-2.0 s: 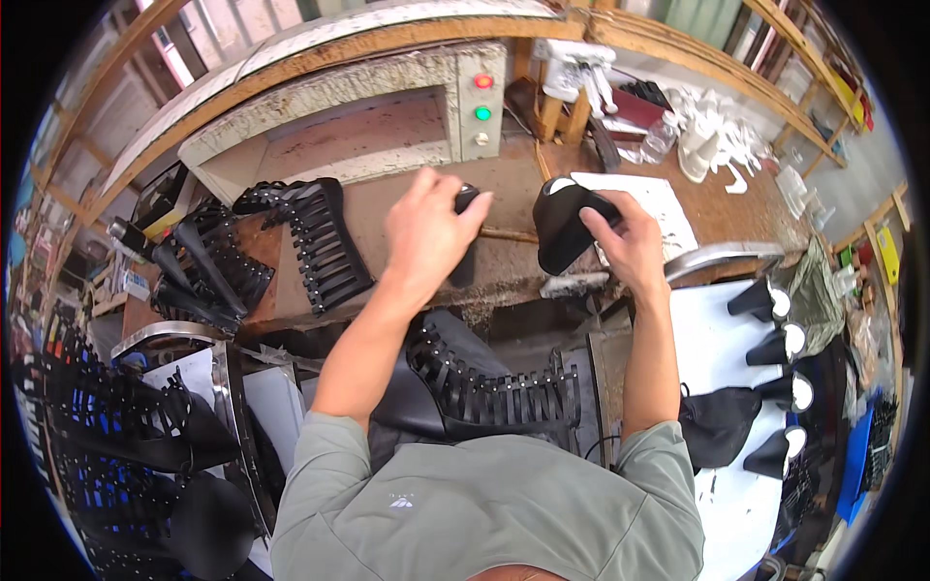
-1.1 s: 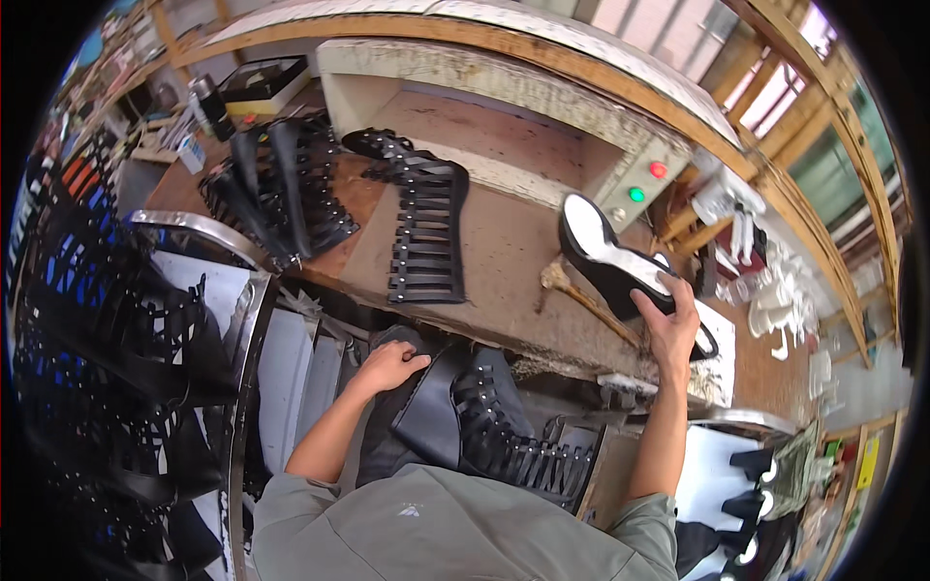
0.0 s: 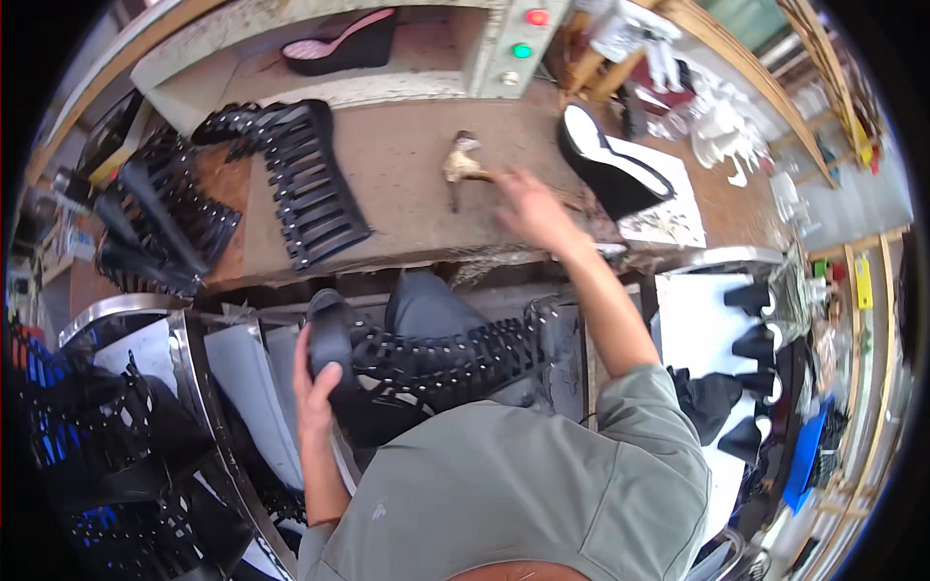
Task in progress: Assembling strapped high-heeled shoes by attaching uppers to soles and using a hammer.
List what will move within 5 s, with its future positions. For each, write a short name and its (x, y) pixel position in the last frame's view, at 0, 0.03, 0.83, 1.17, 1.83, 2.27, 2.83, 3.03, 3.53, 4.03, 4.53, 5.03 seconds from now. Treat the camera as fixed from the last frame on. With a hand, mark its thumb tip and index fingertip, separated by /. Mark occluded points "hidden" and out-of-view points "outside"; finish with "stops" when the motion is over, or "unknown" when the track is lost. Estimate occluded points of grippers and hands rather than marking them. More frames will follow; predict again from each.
wooden-handled hammer: (487, 174) (487, 174) (511, 332) (424, 431) (406, 491) (430, 476) (456, 445) (446, 395) (468, 423) (471, 405) (486, 404) (507, 457)
black strapped wedge boot: (414, 370) (410, 371) (501, 386) (513, 408) (515, 397) (509, 394) (506, 384) (494, 373) (486, 392) (495, 404) (481, 395) (483, 396)
left hand: (333, 364)/(310, 320) (323, 369)/(302, 325) (318, 452)/(310, 371) (355, 497)/(304, 391) (335, 487)/(297, 386) (333, 470)/(299, 379) (339, 433)/(322, 360) (365, 427)/(329, 368) (361, 418)/(344, 325) (371, 390)/(361, 326) (350, 386)/(368, 345) (339, 392)/(353, 362)
right hand: (512, 198)/(506, 165) (502, 204)/(490, 169) (526, 244)/(491, 248) (437, 335)/(392, 337) (440, 491)/(412, 471) (462, 486)/(427, 469) (455, 442)/(434, 418) (448, 392)/(422, 364) (498, 437)/(451, 409) (497, 425)/(461, 427) (497, 425)/(465, 410) (539, 491)/(509, 473)

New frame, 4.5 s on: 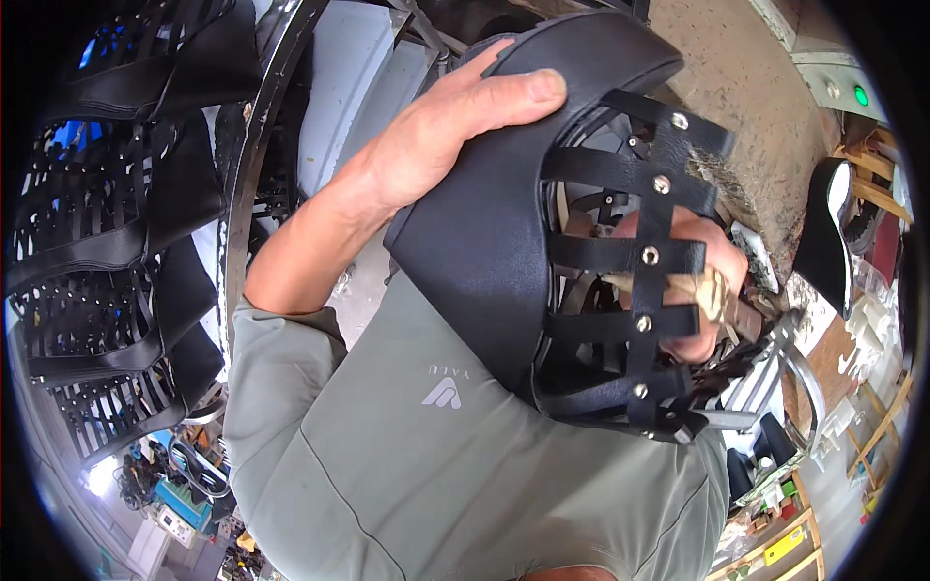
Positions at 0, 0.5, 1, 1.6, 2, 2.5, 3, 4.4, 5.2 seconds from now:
wooden-handled hammer: (697, 293) (630, 367) (721, 278) (784, 352) (740, 365) (679, 237) (620, 310) hidden (783, 266)
black strapped wedge boot: (567, 254) (557, 259) (604, 273) (664, 298) (651, 284) (594, 276) (659, 239) (729, 367) (690, 219)
left hand: (567, 95)/(592, 90) (506, 100)/(535, 94) (609, 106)/(603, 70) (689, 193)/(656, 59) (657, 201)/(634, 51) (577, 153)/(570, 131) (525, 217)/(544, 132) (540, 364)/(615, 273) (742, 114)/(591, 104)
right hand: (652, 320)/(639, 268) (603, 428)/(594, 379) (700, 304)/(676, 254) (726, 394)/(721, 324) (674, 367)/(703, 302) (635, 237)/(618, 203) (598, 186)/(597, 169) (748, 305)/(714, 227) (791, 341)/(753, 250)

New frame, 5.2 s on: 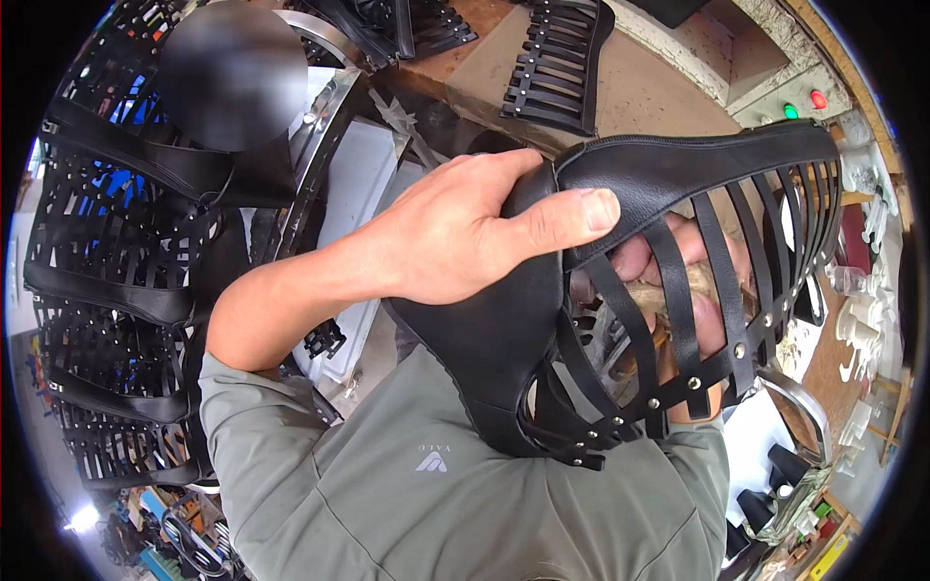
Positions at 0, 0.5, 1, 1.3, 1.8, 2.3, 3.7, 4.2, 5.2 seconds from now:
wooden-handled hammer: (671, 290) (657, 298) (624, 407) (626, 345) (629, 424) (597, 350) (629, 403) (638, 402) (666, 436)
black strapped wedge boot: (610, 283) (600, 280) (557, 278) (562, 287) (557, 289) (542, 271) (595, 265) (578, 276) (605, 282)
left hand: (610, 207)/(544, 218) (587, 188)/(550, 225) (553, 175)/(542, 210) (566, 185)/(561, 201) (541, 158)/(572, 196) (451, 277)/(448, 227) (500, 336)/(505, 211) (495, 312)/(525, 231) (493, 328)/(522, 230)
right hand: (685, 335)/(653, 289) (683, 378)/(644, 300) (567, 409)/(564, 363) (641, 419)/(589, 342) (576, 435)/(567, 402) (603, 359)/(559, 344) (585, 447)/(586, 424) (625, 424)/(608, 382) (598, 422)/(588, 399)

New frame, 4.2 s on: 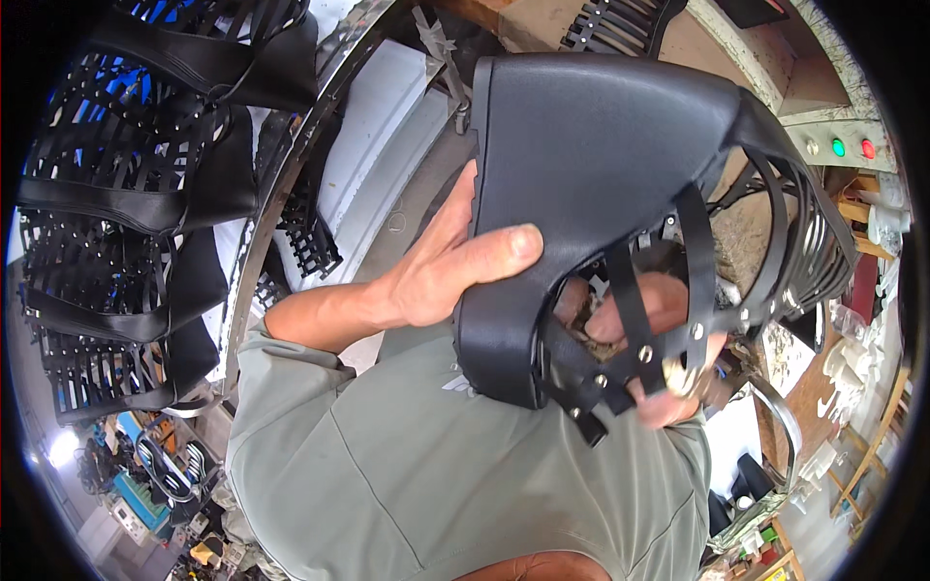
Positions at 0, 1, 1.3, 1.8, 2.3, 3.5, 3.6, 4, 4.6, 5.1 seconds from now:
wooden-handled hammer: (671, 370) (680, 412) (697, 435) (656, 348) (747, 178) (754, 207) stops
black strapped wedge boot: (632, 225) (656, 238) (663, 238) (635, 210) (633, 70) (654, 137) (618, 116) (475, 192) (367, 171) (466, 196)
left hand: (546, 245)/(576, 168) (538, 263)/(572, 166) (545, 286)/(568, 169) (521, 203)/(546, 164) (516, 86)/(574, 90) (561, 297)/(529, 187) (549, 288)/(507, 181) (444, 181)/(468, 183) (337, 220)/(342, 206) (432, 219)/(460, 206)
right hand: (663, 391)/(644, 343) (619, 384)/(613, 358) (635, 390)/(623, 357) (623, 389)/(594, 334) (738, 174)/(748, 156) (654, 262)/(656, 172) (591, 246)/(602, 190) (523, 174)/(533, 146) (529, 213)/(528, 202) (521, 248)/(523, 236)

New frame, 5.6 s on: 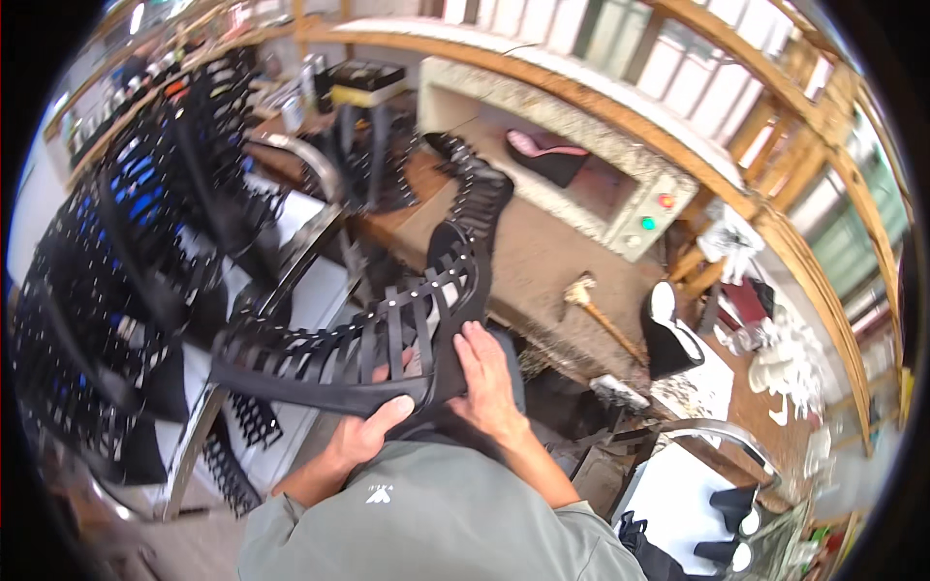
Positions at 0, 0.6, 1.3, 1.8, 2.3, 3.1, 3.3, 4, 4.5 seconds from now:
black strapped wedge boot: (392, 337) (559, 129) (690, 130) stops
black strapped boot upper: (477, 189) (477, 189) (477, 189) (477, 189) (477, 189) (457, 164) (423, 88) (397, 220) (440, 262)
black strapped boot upper: hidden hidden hidden (384, 136) (396, 122) (564, 233) (538, 222) (469, 207) (462, 170)
left hand: (404, 401)/(411, 368) (451, 105)/(479, 94) (590, 196)/(590, 201) (397, 232)/(393, 237) (371, 176)/(348, 185) (450, 146)/(444, 153) (379, 101)/(391, 107) (346, 209)/(379, 202) (402, 268)/(437, 229)
right hand: (451, 399)/(456, 338) (635, 201)/(640, 164) (679, 199)/(687, 185) (412, 164)/(422, 155) (402, 112)/(418, 90) (605, 232)/(606, 233) (567, 227)/(564, 232) (479, 237)/(486, 240) (446, 338)/(492, 286)

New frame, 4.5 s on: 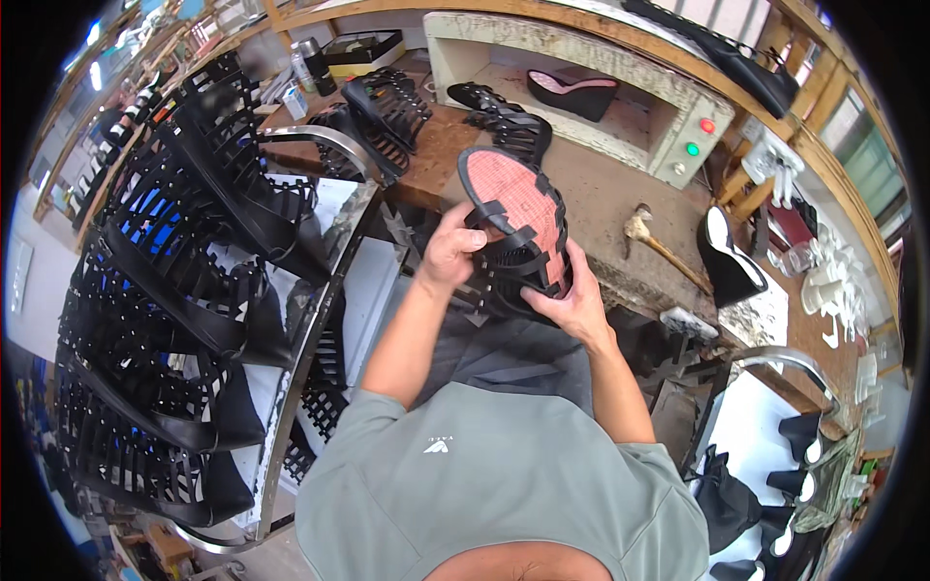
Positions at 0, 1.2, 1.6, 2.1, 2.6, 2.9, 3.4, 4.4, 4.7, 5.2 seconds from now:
black wedge sole with white top: (573, 94) (574, 96) (585, 125) (555, 183) (552, 197) (551, 199) (570, 161) (573, 165) stops
black strapped boot upper: (519, 225) (511, 331) (517, 330) (526, 261) (728, 296) (683, 354) (621, 341) (619, 321) (613, 326) (599, 328)
left hand: (475, 236)/(500, 188) (504, 271)/(506, 266) (511, 280)/(515, 281) (515, 223)/(512, 198) (506, 157)/(480, 156) (528, 167)/(507, 148) (567, 144)/(567, 137) (589, 173)/(581, 136) stops
right hand: (525, 299)/(562, 237) (601, 99)/(610, 94) (622, 144)/(637, 132) (570, 291)/(604, 241) (661, 196)/(653, 205) (624, 269)/(632, 271) (618, 263)/(598, 239) (614, 248)/(598, 227) (613, 252)/(598, 239) (605, 255)/(600, 239)

